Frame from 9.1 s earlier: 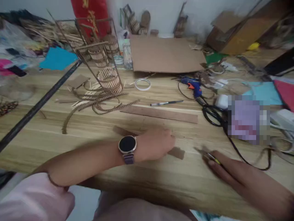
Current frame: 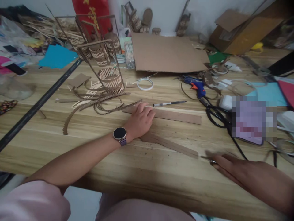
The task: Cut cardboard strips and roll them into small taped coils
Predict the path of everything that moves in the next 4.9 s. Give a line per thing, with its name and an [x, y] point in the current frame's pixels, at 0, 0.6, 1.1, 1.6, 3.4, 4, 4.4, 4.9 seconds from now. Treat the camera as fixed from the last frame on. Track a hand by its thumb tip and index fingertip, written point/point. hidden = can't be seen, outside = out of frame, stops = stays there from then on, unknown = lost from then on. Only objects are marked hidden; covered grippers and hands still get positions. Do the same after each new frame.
yellow and black utility knife: hidden [223, 160] [221, 159] [165, 124] hidden [203, 120] stops
cardboard strip: [165, 142] [167, 144] [154, 122] [154, 122] [154, 122] [155, 123] [155, 126] [153, 125]
left hand: [152, 118]/[154, 117] [159, 146]/[156, 145] [153, 140]/[152, 149] [149, 107]/[146, 96] [151, 108]/[148, 97] [146, 124]/[145, 122] [146, 131]/[144, 132] [146, 123]/[144, 125]

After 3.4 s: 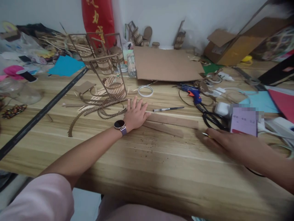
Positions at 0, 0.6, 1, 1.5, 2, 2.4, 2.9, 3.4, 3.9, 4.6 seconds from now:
yellow and black utility knife: hidden [198, 124] [198, 124] [198, 124] [192, 122] [205, 114] [197, 126] [197, 129] [196, 131] [195, 136]
left hand: [150, 113]/[148, 103] [146, 128]/[145, 126] [146, 134]/[144, 135] [146, 127]/[144, 129] [152, 134]/[157, 133] [148, 133]/[155, 133] [148, 134]/[155, 132] [146, 133]/[153, 130] [144, 132]/[151, 129] [143, 132]/[152, 129]

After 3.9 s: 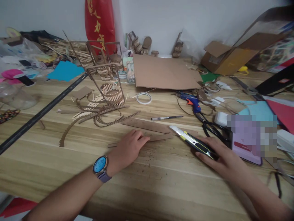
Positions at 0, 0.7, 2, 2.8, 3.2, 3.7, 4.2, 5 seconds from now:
yellow and black utility knife: [196, 143] [195, 149] [190, 142] [187, 143] [187, 143] [186, 145] [185, 149] [179, 157]
cardboard strip: [152, 138] [152, 138] [153, 132] [144, 156] stops
left hand: [141, 142]/[149, 139] [140, 142]/[150, 139] [144, 138]/[153, 133] [155, 145]/[170, 129] stops
right hand: [196, 150]/[191, 137] [198, 155]/[188, 137] [192, 147]/[184, 136] [188, 147]/[180, 135] [190, 147]/[181, 137] [189, 150]/[180, 139] [188, 154]/[178, 143] [185, 163]/[174, 149]

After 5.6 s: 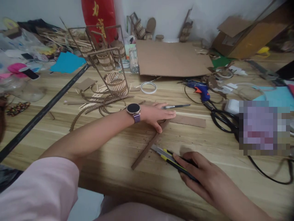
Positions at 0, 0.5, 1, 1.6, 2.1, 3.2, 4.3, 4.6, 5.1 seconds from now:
yellow and black utility knife: [177, 164] [162, 177] [157, 185] [201, 138] [207, 144] stops
cardboard strip: [151, 142] [151, 143] [152, 142] [156, 135] [165, 141] [178, 142] [145, 113] [145, 112] [144, 110]
left hand: [161, 134]/[175, 117] [161, 134]/[176, 117] [160, 133]/[176, 117] [155, 140]/[148, 141] [167, 144]/[159, 147] [168, 154]/[167, 163] [166, 138]/[157, 138] stops
right hand: [185, 171]/[172, 157] [177, 187]/[160, 173] [174, 190]/[157, 180] [200, 144]/[200, 131] [164, 135]/[170, 145] [178, 136]/[177, 137] [165, 147]/[162, 149] stops

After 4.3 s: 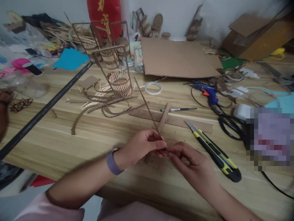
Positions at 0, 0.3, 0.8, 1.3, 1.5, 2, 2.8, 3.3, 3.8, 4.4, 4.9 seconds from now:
cardboard strip: [150, 115] [150, 114] [149, 112] [154, 113] [172, 117] [174, 124] [173, 127] [175, 126] [169, 126] [170, 127] [173, 125]
left hand: [172, 144]/[162, 143] [172, 144]/[162, 143] [172, 144]/[161, 143] [174, 147]/[163, 146] [173, 146]/[168, 152] [170, 156]/[165, 157] [167, 160]/[164, 165] [166, 158]/[163, 165] [166, 158]/[164, 166] [166, 160]/[163, 169] [170, 156]/[165, 160]
right hand: [170, 152]/[166, 154] [171, 153]/[166, 154] [171, 153]/[166, 156] [170, 153]/[168, 159] [171, 155]/[170, 161] [174, 153]/[174, 160] [174, 156]/[171, 162] [172, 159]/[172, 158] [174, 157]/[173, 160] [177, 156]/[180, 161] [177, 156]/[172, 159]

